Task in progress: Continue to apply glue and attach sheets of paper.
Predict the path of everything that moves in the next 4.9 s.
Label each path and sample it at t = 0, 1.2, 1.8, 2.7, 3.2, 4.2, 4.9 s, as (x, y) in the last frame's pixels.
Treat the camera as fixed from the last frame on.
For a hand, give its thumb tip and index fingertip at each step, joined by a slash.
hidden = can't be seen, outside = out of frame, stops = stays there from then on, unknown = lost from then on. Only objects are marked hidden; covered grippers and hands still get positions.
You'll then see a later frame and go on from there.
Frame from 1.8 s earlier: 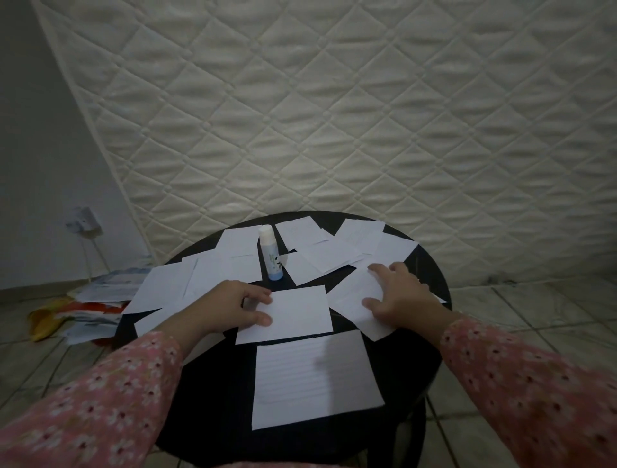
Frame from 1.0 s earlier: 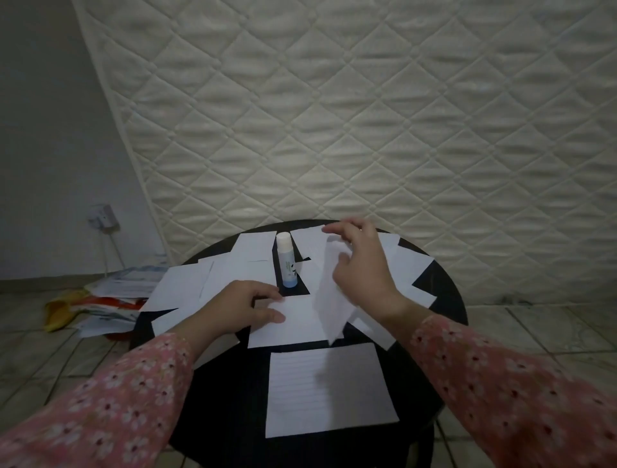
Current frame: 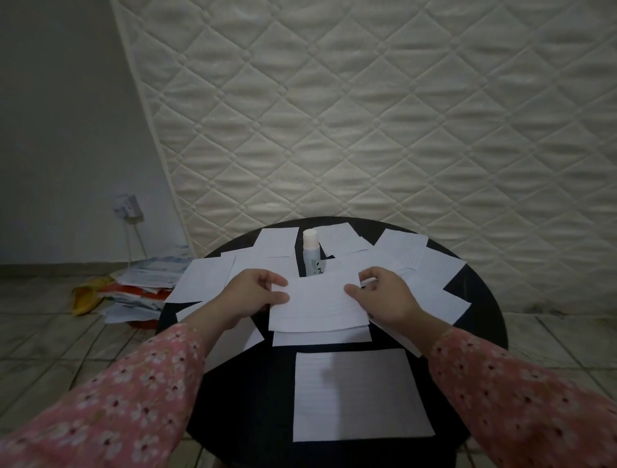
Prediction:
white lined paper sheet: (318, 304) (321, 317) (321, 323) (321, 322) stops
left hand: (289, 299)/(286, 287) (292, 311)/(292, 293) (318, 323)/(319, 300) (326, 329)/(332, 298) (293, 333)/(298, 299) (284, 336)/(293, 305) (319, 264)/(298, 248)
right hand: (345, 284)/(357, 280) (355, 306)/(361, 293) (328, 323)/(321, 297) (319, 331)/(325, 294) (345, 324)/(339, 297) (345, 324)/(341, 297) (339, 317)/(349, 291)

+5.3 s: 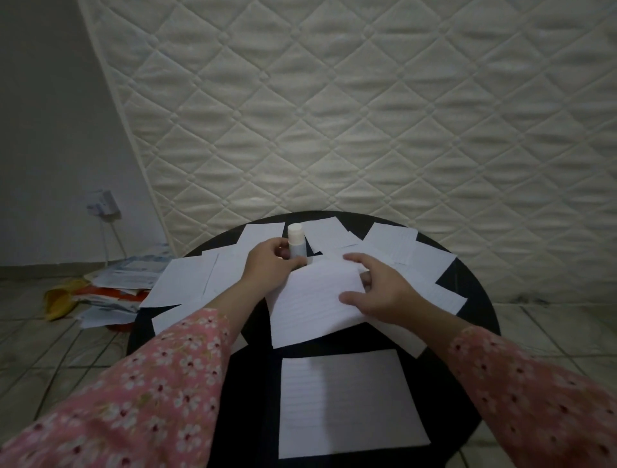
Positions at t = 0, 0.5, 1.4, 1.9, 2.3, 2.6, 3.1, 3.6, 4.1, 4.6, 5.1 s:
glue stick: (298, 247) (293, 258) (292, 258) (310, 260) (322, 262) (323, 261) (331, 261) (352, 269) (351, 272) (306, 267) (237, 272)
white lined paper sheet: (316, 303) (345, 382) (334, 379) (334, 379) (334, 379) (334, 379) (334, 379) (334, 379) (325, 384) stops
white paper sheet: (183, 318) (183, 318) (195, 339) (195, 336) (209, 335) (206, 333) (252, 288) (295, 302) (294, 306) (294, 306) (282, 308)
left hand: (308, 259)/(293, 245) (302, 263)/(283, 245) (218, 331)/(199, 292) (218, 334)/(203, 279) (231, 334)/(225, 279) (228, 333)/(223, 278) (234, 260)/(231, 235) (314, 296)/(303, 277) (327, 353)/(342, 328) (315, 282)/(312, 278) (231, 299)/(228, 290)
right hand: (339, 294)/(341, 255) (367, 353)/(351, 298) (281, 264)/(295, 251) (298, 265)/(310, 252) (309, 267)/(321, 254) (311, 265)/(323, 252) (318, 263)/(331, 251) (338, 272)/(348, 266) (338, 276)/(348, 269) (298, 264)/(297, 271) (325, 311)/(313, 293)

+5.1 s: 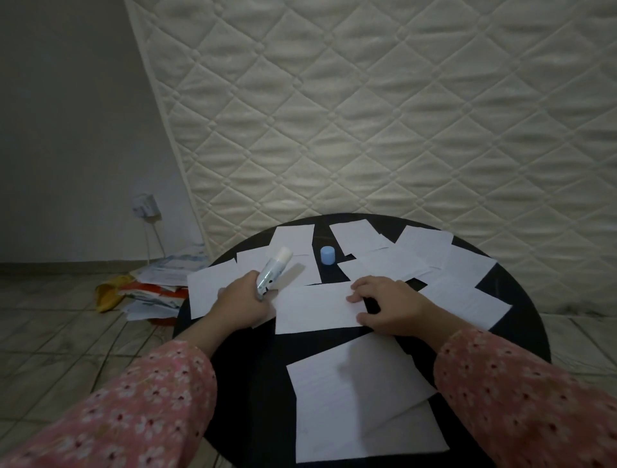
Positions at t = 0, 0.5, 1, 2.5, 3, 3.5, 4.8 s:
glue stick: (272, 272) (274, 274) (281, 269) (356, 301) (329, 299) (297, 297) (347, 264)
white paper sheet: (318, 308) (329, 316) (334, 321) (339, 326) (338, 319) (329, 315) (340, 316)
left hand: (266, 298)/(262, 289) (261, 299)/(264, 289) (271, 290)/(272, 279) (373, 296)/(359, 290) (345, 293)/(335, 286) (307, 288)/(304, 285) (357, 271)/(346, 247)
right hand: (357, 314)/(345, 295) (367, 329)/(361, 309) (365, 324)/(361, 308) (368, 325)/(359, 302) (365, 327)/(356, 297) (366, 326)/(356, 296) (363, 319)/(354, 299)

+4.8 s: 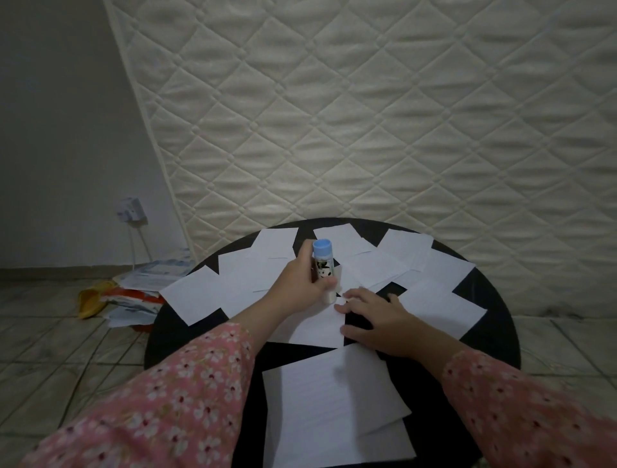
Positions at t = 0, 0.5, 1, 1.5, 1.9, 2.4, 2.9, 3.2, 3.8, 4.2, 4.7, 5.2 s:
glue stick: (325, 269) (313, 272) (282, 277) (265, 282) (255, 254) (283, 272) (320, 295) (312, 297) (326, 298) (324, 299) (291, 304) (261, 263)
white paper sheet: (310, 322) (312, 320) (307, 317) (305, 319) (304, 317) (311, 320) (304, 337) (307, 330) (311, 332) (311, 328) (312, 314) (307, 312)
left hand: (335, 276)/(324, 252) (321, 281)/(319, 254) (291, 287)/(289, 257) (275, 293)/(274, 264) (273, 259)/(258, 235) (297, 278)/(288, 252) (335, 305)/(324, 275) (328, 309)/(320, 278) (341, 312)/(333, 282) (333, 311)/(333, 277) (303, 318)/(303, 287) (273, 266)/(262, 249)
right hand: (340, 324)/(333, 304) (340, 324)/(331, 301) (340, 328)/(331, 302) (340, 329)/(330, 304) (328, 332)/(337, 308) (328, 323)/(340, 310) (339, 326)/(325, 308) (339, 322)/(333, 309) (344, 326)/(332, 309) stops

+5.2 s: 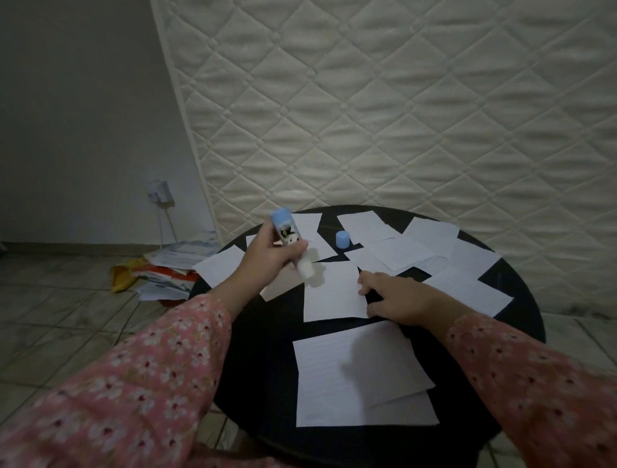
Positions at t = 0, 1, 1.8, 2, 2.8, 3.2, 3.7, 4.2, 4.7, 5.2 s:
glue stick: (293, 242) (342, 233) (346, 240) (345, 241) (311, 245) (288, 214) (292, 225) (294, 227) (309, 236) (309, 237)
white paper sheet: (334, 291) (334, 301) (337, 303) (337, 303) (337, 304) (339, 300) (344, 300) (338, 294) (337, 295) (344, 297)
white lined paper sheet: (468, 293) (468, 293) (468, 293) (468, 293) (468, 293) (468, 293) (468, 293) (468, 293) (468, 293) (448, 313)
left hand: (304, 245)/(294, 229) (354, 237)/(345, 223) (356, 246)/(351, 228) (355, 249)/(350, 226) (320, 256)/(315, 233) (294, 213)/(269, 193) (303, 245)/(299, 212) (306, 223)/(300, 237) (318, 246)/(306, 235) (305, 247)/(293, 248)
right hand: (367, 310)/(359, 293) (349, 294)/(351, 276) (352, 295)/(351, 274) (352, 294)/(352, 274) (353, 294)/(349, 273) (354, 296)/(350, 274) (360, 290)/(348, 272) (340, 303)/(333, 280) (358, 311)/(334, 289) (406, 295)/(394, 277)

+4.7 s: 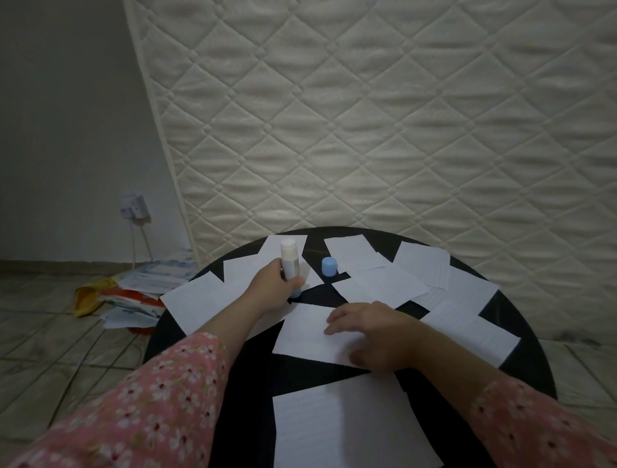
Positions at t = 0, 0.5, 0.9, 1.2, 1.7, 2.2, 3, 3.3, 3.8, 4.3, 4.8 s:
white paper sheet: (323, 335) (331, 336) (332, 339) (337, 341) (339, 349) (328, 386) (328, 386) (328, 386) (328, 386) hidden hidden
white lined paper sheet: (469, 335) (447, 358) (447, 359) (441, 354) (410, 310) (345, 300) (331, 332) (327, 322) (328, 333) (327, 342) (325, 345)
left hand: (302, 276)/(289, 262) (288, 278)/(274, 278) (321, 345)/(319, 314) (326, 349)/(322, 318) (327, 351)/(322, 321) (329, 273)/(323, 293) (297, 312)/(292, 316) (294, 313)/(297, 305) (297, 324)/(287, 288) (301, 332)/(299, 292) (324, 344)/(318, 329)
right hand: (346, 354)/(319, 327) (399, 336)/(386, 313) (433, 367)/(413, 324) (433, 360)/(412, 320) (401, 310)/(399, 290) (330, 290)/(334, 267) (367, 307)/(369, 294) (358, 308)/(364, 295) (357, 306)/(359, 297) (356, 316)/(362, 306) (329, 340)/(322, 311)

